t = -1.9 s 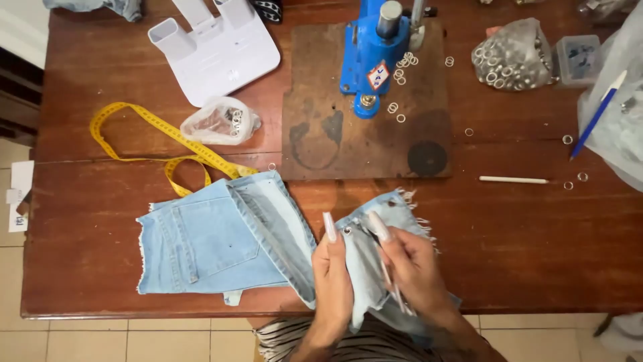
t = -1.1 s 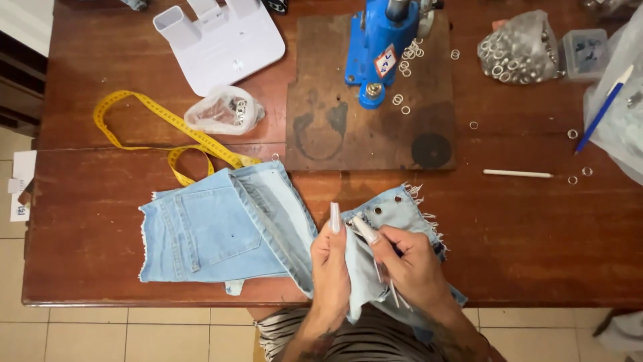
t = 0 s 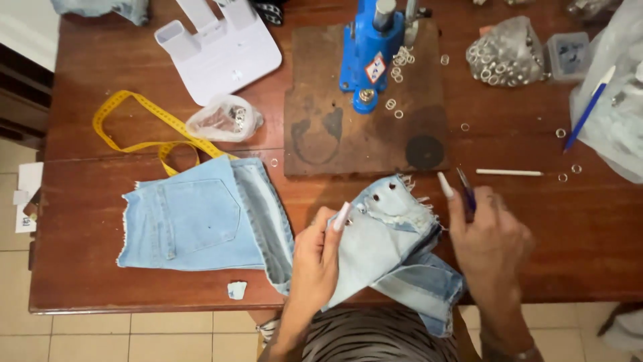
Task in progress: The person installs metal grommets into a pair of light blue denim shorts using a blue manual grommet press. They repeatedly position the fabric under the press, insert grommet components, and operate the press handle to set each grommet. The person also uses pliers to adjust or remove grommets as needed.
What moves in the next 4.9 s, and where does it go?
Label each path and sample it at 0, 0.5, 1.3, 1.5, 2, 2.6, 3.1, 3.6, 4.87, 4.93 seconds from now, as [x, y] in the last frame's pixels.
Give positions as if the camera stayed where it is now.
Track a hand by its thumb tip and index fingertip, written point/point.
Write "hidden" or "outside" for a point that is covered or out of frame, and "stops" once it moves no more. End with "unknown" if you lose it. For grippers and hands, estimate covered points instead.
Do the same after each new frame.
light blue denim shorts: [281, 239] [281, 238] [271, 236] [272, 238] [272, 237] [266, 239] [271, 241] [268, 237] [253, 233] [251, 231]
bent silver grommet: [349, 222] [384, 234] [381, 264] [382, 273] [377, 265] hidden hidden hidden hidden hidden
left hand: [337, 219]/[349, 229] [375, 224]/[381, 242] [357, 261]/[365, 259] [363, 265]/[384, 238] [355, 257]/[356, 255] [367, 253]/[354, 269] [375, 282]/[365, 281] [357, 247]/[351, 247] [324, 291]/[330, 293] [327, 289]/[333, 294]
right hand: [451, 195]/[475, 196] [386, 252]/[388, 210] [398, 249]/[392, 254] [392, 264]/[392, 265] [385, 290]/[393, 238] [388, 253]/[402, 251] [396, 286]/[416, 275] [419, 258]/[447, 260] [544, 77]/[551, 64] [559, 58]/[568, 41]

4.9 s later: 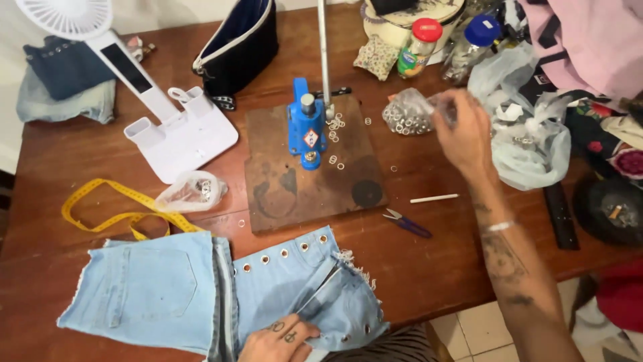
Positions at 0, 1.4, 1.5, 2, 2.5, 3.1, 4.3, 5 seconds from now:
light blue denim shorts: [227, 292] [227, 292] [227, 292] [227, 288] [223, 289] [220, 292] [218, 295] [285, 283]
right hand: [438, 112]/[439, 101] [428, 111]/[417, 97] [428, 110]/[417, 98] [430, 103]/[423, 96] [357, 137]/[348, 128] [356, 131]/[357, 123] [332, 187]/[328, 150] [349, 207]/[362, 232]

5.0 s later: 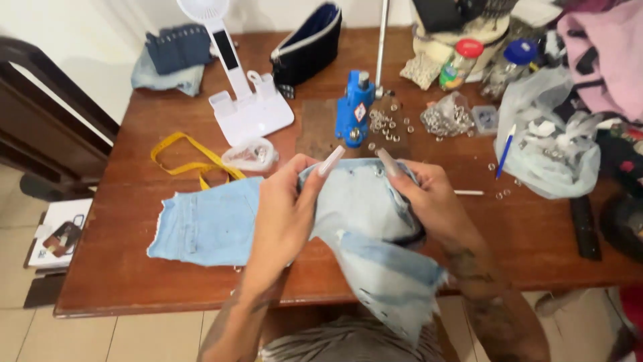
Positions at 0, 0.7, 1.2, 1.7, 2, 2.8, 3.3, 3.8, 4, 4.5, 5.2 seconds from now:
light blue denim shorts: [327, 216] [333, 206] [330, 206] [328, 209] [329, 208] [333, 209] [333, 207] [336, 197] [337, 200] [338, 197] [340, 203]
left hand: [322, 168]/[327, 177] [331, 140]/[333, 147] [331, 135]/[332, 145] [337, 137]/[337, 149] [335, 138]/[335, 130] [343, 156]/[357, 143] [343, 150]/[362, 140] [343, 150]/[364, 140] [340, 152]/[363, 138] [341, 152]/[367, 138] [340, 158]/[365, 143]
right hand: [385, 166]/[393, 188] [373, 140]/[378, 152] [370, 138]/[376, 148] [369, 139]/[373, 146] [367, 139]/[372, 146] [365, 139]/[371, 145] [367, 142]/[375, 135] [410, 93]/[411, 83] [395, 90]/[399, 77] [403, 136]/[396, 121] [395, 125]/[384, 112]

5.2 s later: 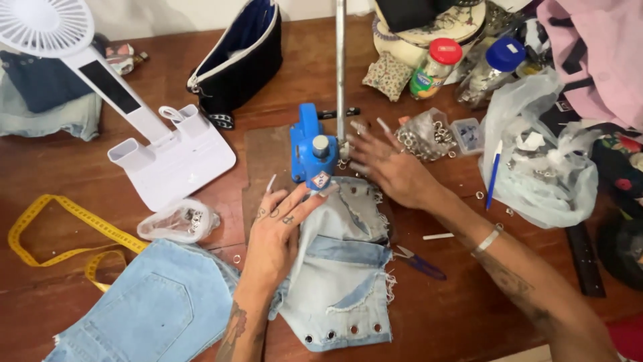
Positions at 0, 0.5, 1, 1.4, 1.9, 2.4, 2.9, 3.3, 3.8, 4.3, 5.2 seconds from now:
light blue denim shorts: [299, 285] [296, 278] [296, 280] [296, 280] [295, 281] [294, 280] [294, 284] [281, 292] [279, 290] [277, 291] [283, 289]
black marker pen: [335, 114] [335, 114] [334, 112] [317, 97] [304, 55] stops
thin silver washer ring: hidden hidden hidden hidden hidden hidden hidden [341, 175] [327, 182] [313, 189] [358, 237]
right hand: [359, 163]/[344, 147] [331, 131]/[333, 83] [360, 116]/[347, 101] [344, 106]/[338, 87] [344, 128]/[340, 106] [328, 129]/[323, 119] [339, 100]/[344, 98] [354, 182]/[352, 173] [336, 185]/[335, 180] [344, 195]/[337, 190] [372, 246]/[359, 223]

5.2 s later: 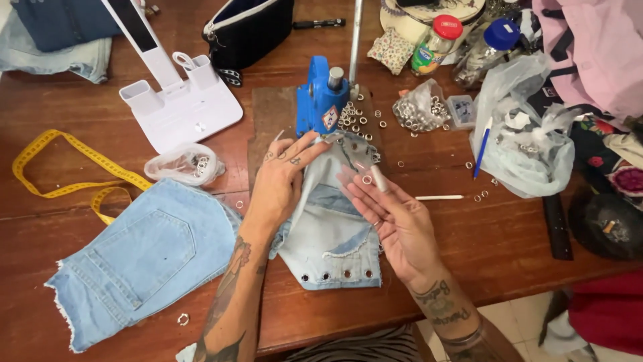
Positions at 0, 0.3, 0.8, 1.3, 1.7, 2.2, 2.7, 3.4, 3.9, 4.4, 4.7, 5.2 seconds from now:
metal lever handle of the blue grommet press: [356, 42] [356, 42] [356, 42] [356, 42] [356, 42] [356, 42] [356, 42] [361, 30] [347, 73] [318, 160] [325, 157] [347, 161]
left hand: [295, 166]/[328, 146] [295, 167]/[327, 146] [296, 166]/[328, 146] [301, 161]/[332, 148] [305, 160]/[333, 151] [306, 161]/[333, 149] [306, 161]/[334, 149] [310, 156]/[338, 146] [309, 156]/[338, 145] [306, 156]/[338, 140] [301, 158]/[336, 140] [314, 155]/[337, 146]
right hand: [379, 186]/[367, 169] [371, 179]/[373, 166] [339, 136]/[340, 128] [340, 128]/[343, 122] [334, 137]/[334, 132] [330, 138]/[332, 130] [367, 127]/[367, 109] [466, 53]/[462, 47] unknown

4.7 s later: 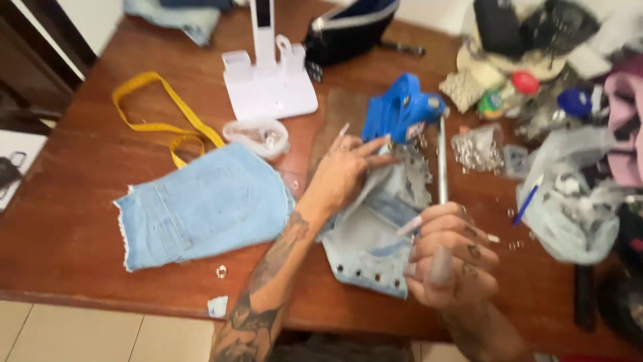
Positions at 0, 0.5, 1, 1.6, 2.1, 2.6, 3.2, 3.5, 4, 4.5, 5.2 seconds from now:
light blue denim shorts: [332, 223] [339, 231] [341, 232] [342, 227] [344, 230] [345, 232] [368, 255] [376, 254] [317, 247] [326, 241] [324, 245]
metal lever handle of the blue grommet press: [443, 166] [453, 175] [485, 171] [476, 56] [457, 80] stops
left hand: [363, 167]/[401, 161] [379, 168]/[401, 166] [367, 174]/[401, 168] [357, 171]/[395, 164] [389, 182]/[369, 147] [355, 180]/[352, 178] [375, 241]/[367, 249] [387, 240]/[376, 245] [341, 303]/[336, 300] [363, 288]/[372, 283] [365, 284]/[369, 285]
right hand: [405, 265]/[415, 277] [423, 281]/[418, 288] [432, 244]/[440, 266] [457, 141]/[453, 132] [414, 188]/[420, 159] [427, 197]/[426, 192] [452, 245]/[437, 245] [432, 239]/[424, 235] [450, 277]/[444, 245] [419, 175]/[435, 160] [396, 162]/[403, 157]

